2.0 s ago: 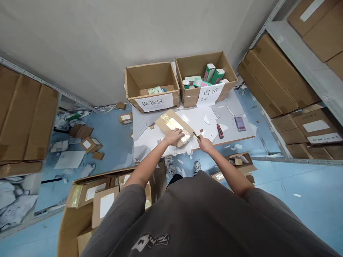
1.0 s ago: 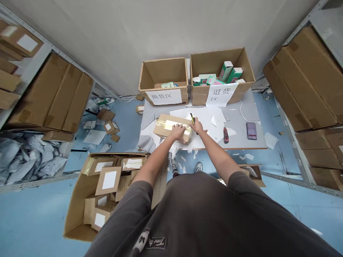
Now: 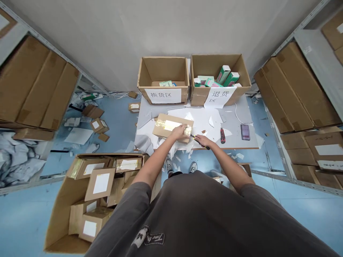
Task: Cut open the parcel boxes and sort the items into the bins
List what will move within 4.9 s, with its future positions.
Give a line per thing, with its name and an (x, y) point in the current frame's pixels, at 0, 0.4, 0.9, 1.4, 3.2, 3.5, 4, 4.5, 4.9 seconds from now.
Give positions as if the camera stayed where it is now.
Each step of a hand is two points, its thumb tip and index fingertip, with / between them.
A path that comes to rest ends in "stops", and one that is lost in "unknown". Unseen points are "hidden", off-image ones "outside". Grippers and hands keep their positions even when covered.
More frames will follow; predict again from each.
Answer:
small taped cardboard parcel box: (173, 128) (172, 127) (173, 129) (173, 130) (174, 131) (170, 127) (168, 124) (165, 127) (165, 126)
yellow and black utility knife: (199, 140) (200, 134) (199, 134) (197, 135) hidden (191, 123) (182, 131) (185, 122) (188, 125)
left hand: (186, 137)/(187, 126) (184, 132)/(189, 122) (185, 130)/(187, 123) (186, 132)/(188, 122) (174, 127)/(173, 119) (163, 130)/(159, 121) (164, 133)/(157, 129) (169, 139)/(175, 132) (169, 142)/(176, 133)
right hand: (192, 137)/(196, 141) (198, 135)/(197, 135) stops

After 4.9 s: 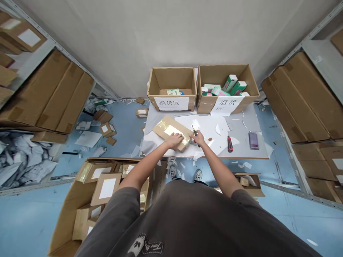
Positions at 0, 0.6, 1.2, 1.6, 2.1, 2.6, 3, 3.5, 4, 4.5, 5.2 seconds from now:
small taped cardboard parcel box: (173, 133) (173, 129) (173, 129) (172, 132) (172, 131) (173, 133) (173, 132) (175, 133) (183, 135) (182, 131) (177, 133)
yellow and black utility knife: (195, 133) (196, 135) (196, 143) (201, 140) (198, 135) (196, 133) (201, 134) (195, 135) (200, 127) (188, 131) (195, 138)
left hand: (176, 150)/(183, 140) (181, 143)/(186, 131) (181, 144)/(187, 130) (184, 134)/(186, 126) (185, 131)/(186, 125) (185, 132)/(185, 128) (185, 132)/(186, 127) (168, 130)/(164, 125) (178, 144)/(170, 137) (174, 142)/(174, 140) (173, 142)/(173, 139)
right hand: (189, 134)/(194, 134) (195, 135)/(196, 138) (191, 141)/(195, 144) (199, 136)/(200, 141) (197, 136)/(197, 135) (196, 135)/(196, 132) (199, 134)/(199, 134) (187, 138)/(193, 137) (191, 128)/(194, 130) (182, 135)/(185, 134) (188, 138)/(193, 141)

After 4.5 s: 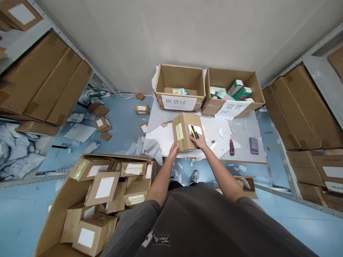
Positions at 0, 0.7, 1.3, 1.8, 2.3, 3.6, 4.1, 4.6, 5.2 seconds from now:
small taped cardboard parcel box: (188, 131) (183, 134) (178, 135) (179, 137) (178, 137) (179, 132) stops
yellow and black utility knife: (195, 132) (202, 140) (193, 137) (174, 122) (175, 123) (199, 136) (202, 136) (203, 141) (202, 144)
left hand: (179, 142)/(178, 140) (178, 142)/(178, 139) (168, 136)/(160, 130) (174, 136)/(167, 124) (173, 136)/(167, 123) (182, 148)/(189, 142) (188, 148)/(192, 134) stops
right hand: (189, 136)/(191, 135) (194, 139)/(199, 142) (188, 133)/(190, 137) (173, 123)/(174, 124) (172, 129)/(175, 125) (193, 139)/(198, 136) (201, 133)/(200, 134) (201, 139)/(200, 142) (200, 141)/(200, 144)

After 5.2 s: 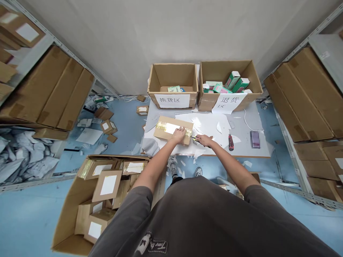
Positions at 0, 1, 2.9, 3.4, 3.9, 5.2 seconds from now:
yellow and black utility knife: (197, 140) (199, 138) (203, 136) (194, 129) hidden (200, 144)
left hand: (183, 146)/(186, 131) (186, 132)/(187, 122) (182, 131)/(183, 127) (166, 133)/(163, 124) (174, 136)/(164, 131) (182, 150)/(188, 137)
right hand: (195, 137)/(196, 140) (198, 138)/(197, 137) (200, 134)/(201, 134) (188, 130)/(193, 131) unknown

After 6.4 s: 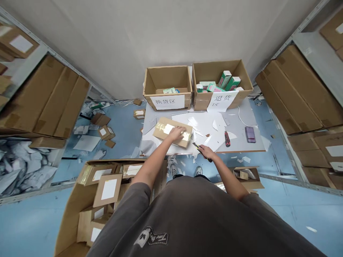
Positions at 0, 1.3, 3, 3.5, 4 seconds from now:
small taped cardboard parcel box: (173, 132) (172, 135) (174, 129) (166, 129) (172, 130)
yellow and black utility knife: (202, 151) (195, 137) (202, 138) stops
left hand: (184, 138)/(187, 129) (184, 136)/(185, 132) (168, 125)/(166, 125) (162, 134)/(165, 131) (166, 141)/(166, 141)
right hand: (198, 148)/(199, 151) (195, 139)/(194, 136) unknown

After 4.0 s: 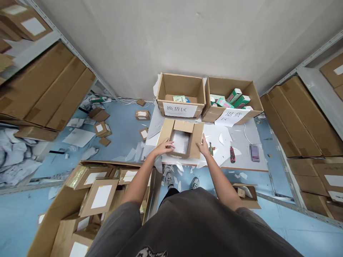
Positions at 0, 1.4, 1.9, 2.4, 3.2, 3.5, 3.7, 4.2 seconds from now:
small taped cardboard parcel box: (181, 139) (170, 139) (169, 139) (172, 139) (160, 138) (164, 138) stops
flat white wrapped item: (181, 142) (181, 142) (173, 141) (175, 142) (181, 131) (202, 134) (203, 139) (196, 146)
left hand: (174, 150)/(173, 149) (172, 158)/(171, 158) (172, 158)/(170, 158) (172, 159)/(172, 158) (163, 158)/(163, 158) (160, 159)/(161, 153) (187, 158)/(190, 152) (202, 152)/(197, 145)

